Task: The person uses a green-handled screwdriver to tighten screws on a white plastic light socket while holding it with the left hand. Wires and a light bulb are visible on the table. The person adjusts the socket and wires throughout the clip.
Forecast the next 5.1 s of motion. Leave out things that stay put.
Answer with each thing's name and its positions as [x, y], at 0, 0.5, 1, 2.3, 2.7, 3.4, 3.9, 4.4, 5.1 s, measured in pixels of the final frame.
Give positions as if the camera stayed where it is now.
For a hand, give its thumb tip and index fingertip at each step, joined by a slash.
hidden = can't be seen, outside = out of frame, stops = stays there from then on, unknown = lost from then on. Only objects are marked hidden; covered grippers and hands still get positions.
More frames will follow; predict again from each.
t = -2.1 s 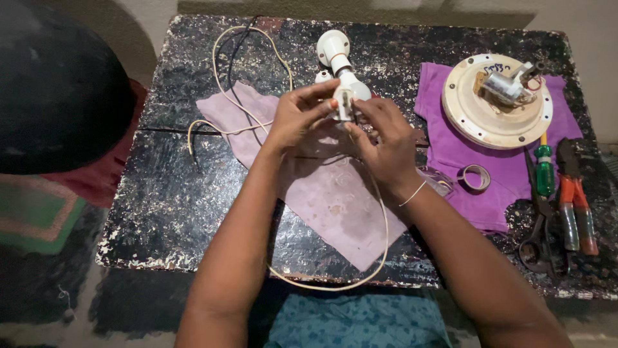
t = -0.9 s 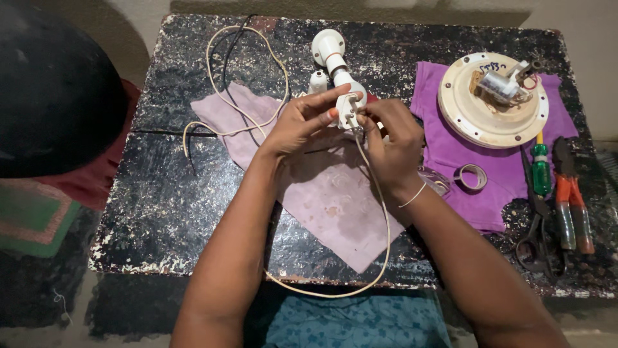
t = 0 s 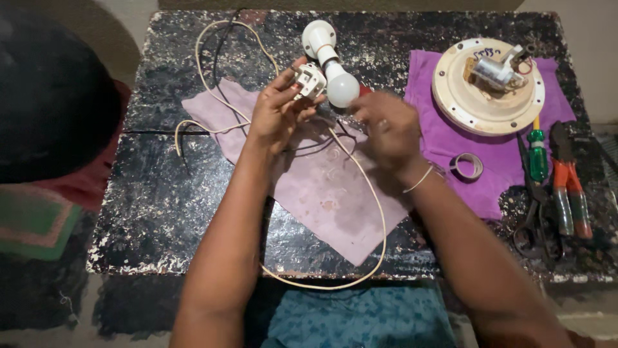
white plastic plug socket: [310, 82] [305, 75] [309, 73] [325, 88] stops
green-handled screwdriver: hidden [391, 123] [396, 106] [373, 94] [373, 95] [369, 95] stops
left hand: [298, 87]/[303, 61] [295, 79]/[293, 58] [296, 78]/[299, 57] [316, 90]/[325, 70] [315, 89]/[326, 71] [316, 87]/[325, 67] stops
right hand: [371, 112]/[358, 113] [398, 124]/[398, 107] [402, 113]/[405, 100] [382, 100]/[403, 85] [383, 101]/[398, 87] [377, 100]/[392, 84] stops

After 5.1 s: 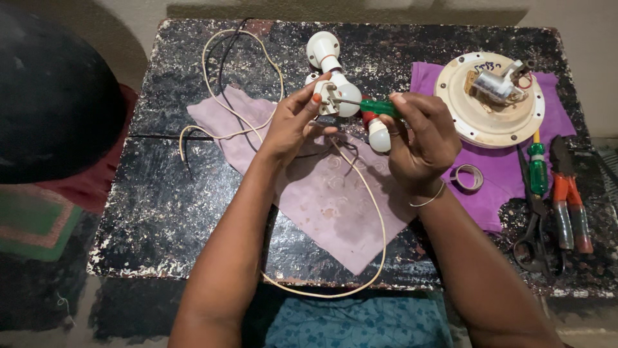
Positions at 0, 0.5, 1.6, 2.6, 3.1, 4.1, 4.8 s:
white plastic plug socket: [326, 99] [324, 94] [317, 96] [312, 89] [313, 89] [316, 95] [307, 87]
left hand: [320, 96]/[328, 75] [324, 99]/[322, 70] [317, 100]/[319, 77] [302, 88]/[308, 65] [307, 90]/[310, 64] [319, 103]/[315, 76] [298, 88]/[298, 65]
right hand: [381, 112]/[395, 96] [396, 95]/[402, 82] [377, 120]/[366, 103] [368, 115]/[371, 102] [368, 113]/[371, 107] [363, 124]/[366, 111] [374, 109]/[375, 101]

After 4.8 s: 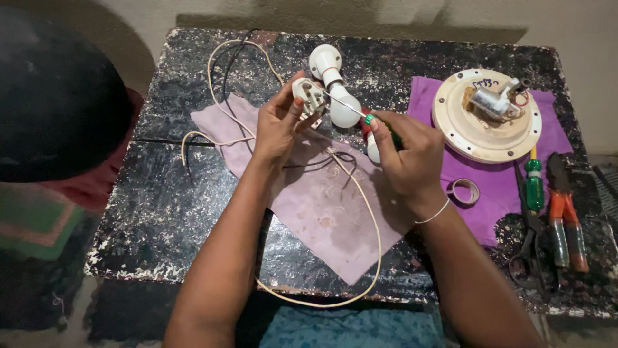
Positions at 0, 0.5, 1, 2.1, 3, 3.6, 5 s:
white plastic plug socket: [309, 98] [314, 101] [315, 105] [322, 107] [316, 105] [311, 110] [300, 126]
green-handled screwdriver: [370, 120] [366, 125] [362, 126] [361, 133] [356, 131] [349, 130] [336, 137]
left hand: [300, 98]/[301, 76] [306, 101]/[311, 79] [307, 102]/[315, 80] [322, 111]/[324, 88] [314, 108]/[318, 85] [309, 106]/[317, 89] [294, 109]/[311, 113]
right hand: [373, 121]/[374, 113] [369, 123]/[371, 120] [366, 126]/[366, 120] [356, 141]/[363, 130] [352, 137]/[353, 120] [356, 143]/[352, 128] [345, 149]/[339, 137]

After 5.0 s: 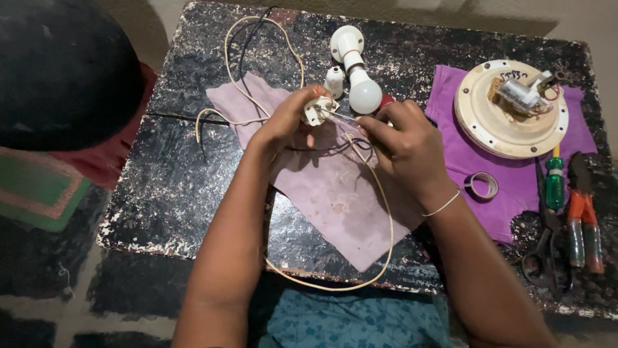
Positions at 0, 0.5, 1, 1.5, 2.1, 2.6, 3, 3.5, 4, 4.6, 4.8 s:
left hand: [313, 91]/[330, 97] [316, 91]/[331, 100] [317, 90]/[332, 97] [319, 88]/[334, 96] [316, 92]/[328, 102] [315, 90]/[328, 96] [322, 100]/[333, 104] [316, 89]/[332, 102] [326, 94]/[337, 108] stops

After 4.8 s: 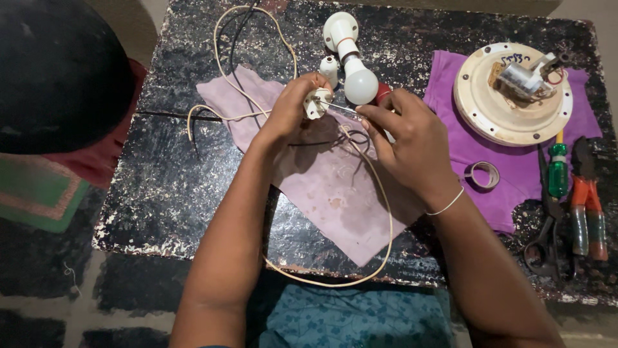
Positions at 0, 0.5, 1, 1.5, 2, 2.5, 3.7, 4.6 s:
green-handled screwdriver: [361, 114] [363, 116] [362, 116] [364, 114] [364, 116] [363, 118] [363, 117] [374, 113]
right hand: [366, 125]/[361, 111] [367, 125]/[365, 113] [369, 127]/[366, 115] [369, 126]/[367, 114] [371, 139]/[358, 117] [363, 123]/[368, 116] [366, 128]/[365, 112] [378, 119]/[371, 112]

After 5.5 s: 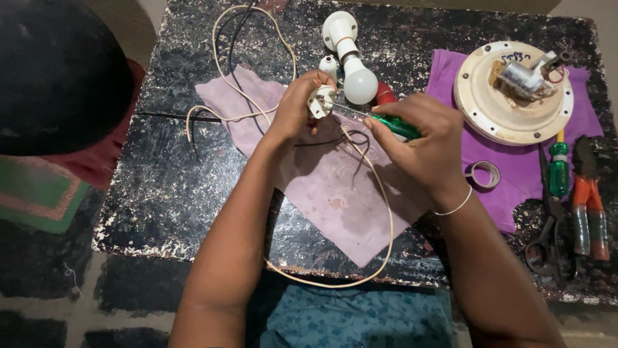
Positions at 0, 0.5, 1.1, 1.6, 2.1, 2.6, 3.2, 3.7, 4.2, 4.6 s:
white plastic plug socket: [321, 102] [321, 102] [323, 105] [317, 103] [317, 107] [324, 110] [322, 114] [322, 112] [324, 116] [327, 120]
green-handled screwdriver: [379, 119] [380, 120] [379, 118] [363, 117] [360, 119] [365, 118] [368, 121] [364, 118] [366, 119] [369, 120]
left hand: [314, 82]/[331, 91] [314, 83]/[332, 91] [321, 86]/[333, 93] [309, 84]/[323, 94] [312, 83]/[324, 98] [321, 86]/[330, 101] [319, 90]/[329, 107] [314, 88]/[328, 105] [322, 92]/[333, 111] [326, 94]/[337, 112]
right hand: [371, 120]/[378, 111] [373, 118]/[380, 112] [374, 120]/[380, 113] [364, 129]/[364, 112] [370, 131]/[359, 118] [358, 124]/[365, 116] [361, 133]/[364, 121] [370, 132]/[360, 118] [369, 129]/[367, 117] [377, 126]/[370, 116]

